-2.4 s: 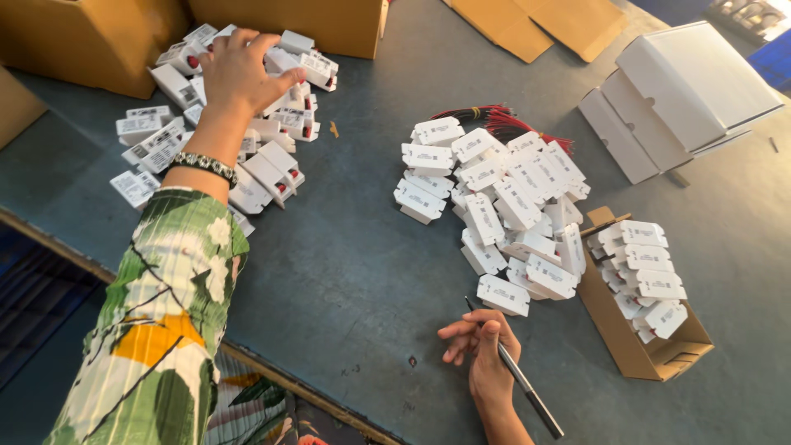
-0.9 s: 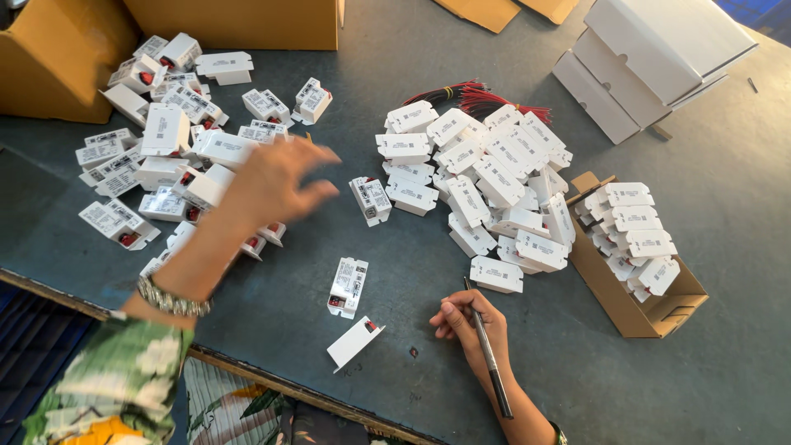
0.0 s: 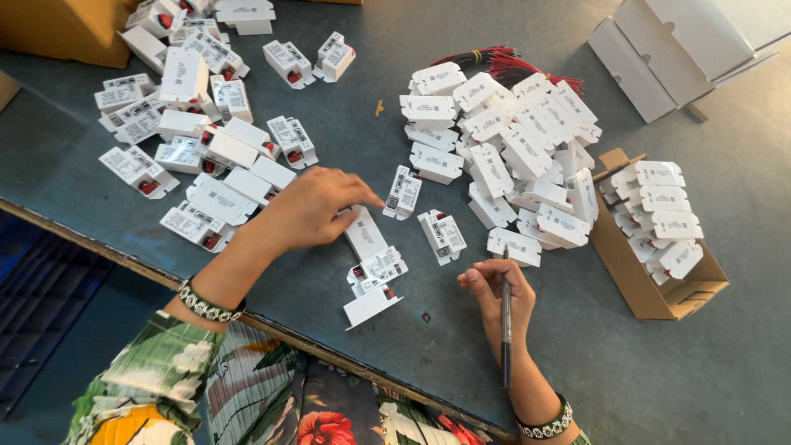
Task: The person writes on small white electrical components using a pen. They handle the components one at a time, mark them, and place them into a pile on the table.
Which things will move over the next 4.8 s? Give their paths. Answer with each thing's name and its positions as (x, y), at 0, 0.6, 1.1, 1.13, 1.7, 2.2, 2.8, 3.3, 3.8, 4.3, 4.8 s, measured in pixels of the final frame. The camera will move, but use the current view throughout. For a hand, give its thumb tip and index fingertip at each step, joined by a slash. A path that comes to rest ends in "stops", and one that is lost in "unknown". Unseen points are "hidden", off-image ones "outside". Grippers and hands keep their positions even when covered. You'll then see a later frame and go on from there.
black pen: (506, 319) (439, 348) (443, 347) (442, 347) (441, 326) (442, 267) (459, 319) (474, 323) (473, 328) (482, 317) (496, 317)
small white electrical component: (365, 234) (366, 212) (348, 212) stops
small white electrical component: (378, 271) (378, 271) (381, 269) (383, 267) (356, 258) stops
small white electrical component: (372, 305) (372, 305) (377, 319) (378, 318) (383, 324) (361, 293) (345, 294) stops
small white electrical component: (441, 235) (441, 235) (441, 235) (441, 235) (441, 235) (437, 232) (422, 282) stops
small white electrical component: (402, 193) (402, 193) (402, 193) (402, 193) (402, 193) (402, 193) (412, 191) (412, 227) (428, 226) (418, 229) (418, 229)
small white electrical component: (230, 150) (230, 150) (230, 150) (230, 150) (230, 150) (230, 150) (230, 150) (230, 150) (230, 150) (232, 147) (419, 348)
left hand: (361, 220)/(381, 208) (372, 234)/(377, 190) (385, 291)/(392, 253) (386, 284)/(390, 250) (378, 320)/(375, 245) (374, 312)/(372, 272) (418, 209)/(399, 169) (420, 181)/(434, 159) (444, 218)/(455, 186) (233, 145)/(249, 116) (390, 345)/(404, 328)
right hand: (472, 271)/(478, 269) (399, 326)/(409, 305) (405, 323)/(410, 315) (406, 322)/(409, 315) (417, 284)/(424, 278) (423, 250)/(448, 218) (432, 309)/(450, 270) (443, 303)/(467, 278) (449, 301)/(469, 274) (450, 297)/(465, 269) (464, 291)/(485, 268)

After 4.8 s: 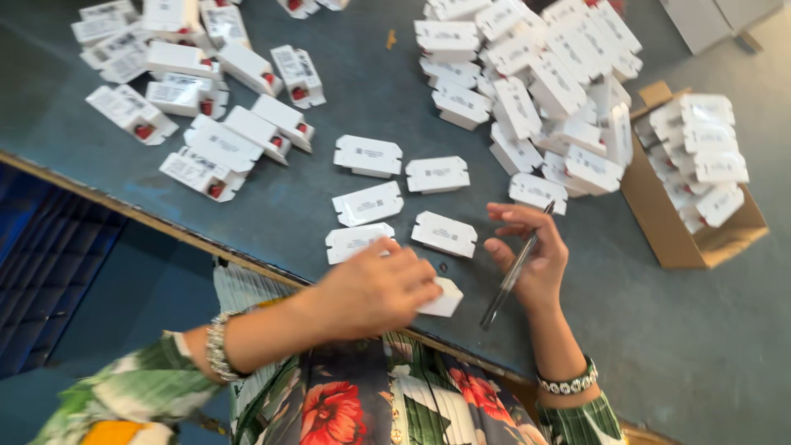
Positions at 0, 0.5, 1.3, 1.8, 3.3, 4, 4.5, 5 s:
black pen: (517, 266) (509, 280) (507, 286) (512, 274) (504, 276) (510, 277) (508, 277) (501, 274)
small white electrical component: (438, 297) (444, 266) stops
small white electrical component: (200, 174) (200, 174) (200, 174) (219, 177) (206, 200) (249, 213) (287, 216) (287, 216)
small white electrical component: (224, 143) (224, 143) (224, 143) (224, 143) (224, 143) (252, 180) (287, 182) (287, 182)
small white electrical component: (257, 132) (257, 132) (257, 132) (257, 132) (257, 132) (257, 132) (257, 132) (299, 120)
small white electrical component: (283, 121) (283, 121) (283, 121) (283, 121) (283, 121) (283, 121) (283, 121) (318, 106)
left hand: (408, 294)/(421, 277) outside (262, 245)/(239, 163) (200, 186)/(239, 109) (194, 224)/(194, 197) (243, 238)/(242, 160) (277, 186)/(281, 126) (314, 124)/(344, 84)
right hand: (483, 240)/(506, 216) (485, 240)/(504, 220) (484, 247)/(502, 225) (488, 238)/(505, 218) (477, 251)/(489, 227) (479, 250)/(496, 226) (472, 255)/(489, 227) (468, 253)/(483, 228)

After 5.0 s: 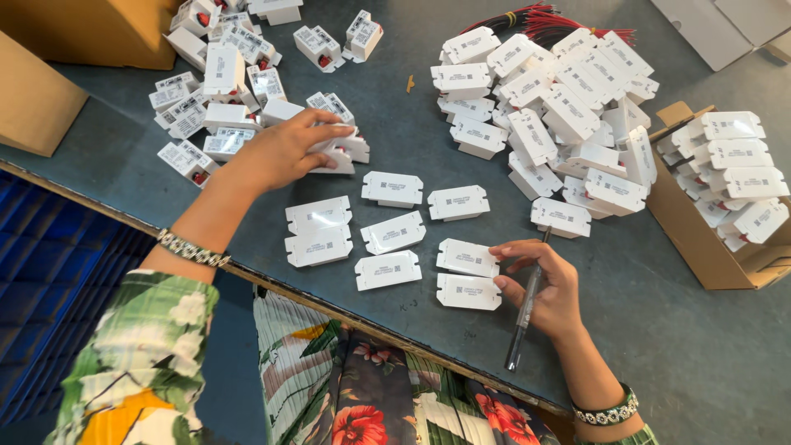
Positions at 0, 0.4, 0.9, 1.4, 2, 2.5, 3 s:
black pen: (529, 298) (534, 300) (532, 300) (526, 309) (483, 310) (479, 282) (485, 276)
small white electrical component: (392, 189) (392, 189) (392, 189) (392, 189) (392, 189) (392, 189) (416, 189)
small white electrical component: (393, 232) (393, 232) (393, 232) (393, 232) (393, 232) (393, 232) (413, 219)
small white electrical component: (388, 269) (388, 269) (388, 269) (388, 269) (388, 269) (388, 269) (405, 247)
small white electrical component: (468, 257) (468, 257) (468, 257) (468, 257) (463, 253) (465, 239) (472, 232)
small white electrical component: (468, 292) (468, 292) (468, 292) (468, 292) (463, 291) (460, 268) (466, 260)
small white electrical component: (318, 247) (318, 247) (318, 247) (318, 247) (333, 253) (334, 212) (313, 203)
small white electrical component: (318, 215) (318, 215) (318, 215) (318, 215) (335, 225) (338, 187) (325, 180)
small white electrical component: (329, 159) (336, 139) (320, 178) (322, 179) (331, 201) (331, 155) (324, 155)
small white electrical component: (346, 146) (357, 118) (335, 125) (347, 122) (321, 167) (331, 128) (332, 129)
left hand: (342, 162)/(369, 125) (374, 123)/(370, 94) (335, 171)/(334, 152) (357, 136)/(369, 111) (336, 284)/(360, 172) (342, 264)/(386, 154) (382, 270)/(433, 190)
right hand: (494, 278)/(507, 252) (499, 277)/(513, 252) (498, 280)/(511, 253) (484, 302)/(500, 260) (452, 322)/(461, 269) (449, 295)/(455, 247) (455, 285)/(468, 238)

